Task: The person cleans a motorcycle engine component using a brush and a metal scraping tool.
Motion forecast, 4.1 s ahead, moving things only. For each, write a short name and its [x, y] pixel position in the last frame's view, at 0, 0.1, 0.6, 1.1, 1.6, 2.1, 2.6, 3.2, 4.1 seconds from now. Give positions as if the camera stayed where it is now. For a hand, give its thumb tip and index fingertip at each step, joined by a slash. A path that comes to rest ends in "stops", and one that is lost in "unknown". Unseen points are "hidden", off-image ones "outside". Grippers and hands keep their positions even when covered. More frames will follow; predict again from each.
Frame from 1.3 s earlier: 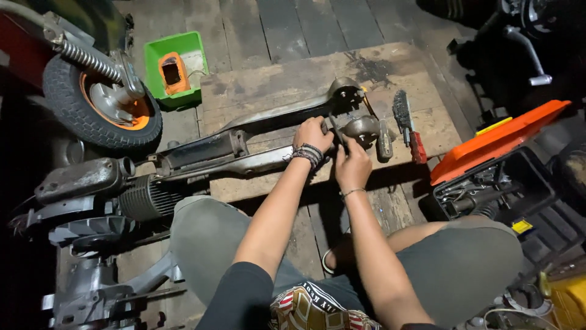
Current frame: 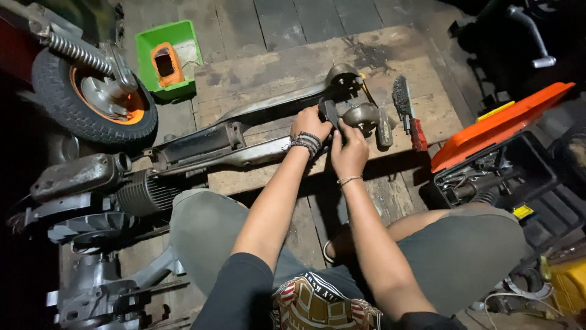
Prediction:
dark flat scraping tool: [333, 117] [334, 119] [335, 122] [336, 121] [335, 115] [344, 125] [326, 118] [310, 135] [296, 135]
left hand: [325, 124]/[325, 113] [325, 125]/[320, 107] [325, 124]/[320, 110] [323, 123]/[321, 126] [326, 122]/[321, 124] [332, 119]/[322, 122] [291, 125]/[283, 123] [291, 126]/[285, 125] [286, 130]/[285, 124]
right hand: [337, 133]/[339, 123] [338, 137]/[339, 127] [337, 139]/[341, 129] [338, 137]/[342, 127] [337, 130]/[340, 121] [347, 137]/[347, 132] [329, 133]/[332, 127] [314, 148]/[317, 140] [305, 148]/[304, 140]

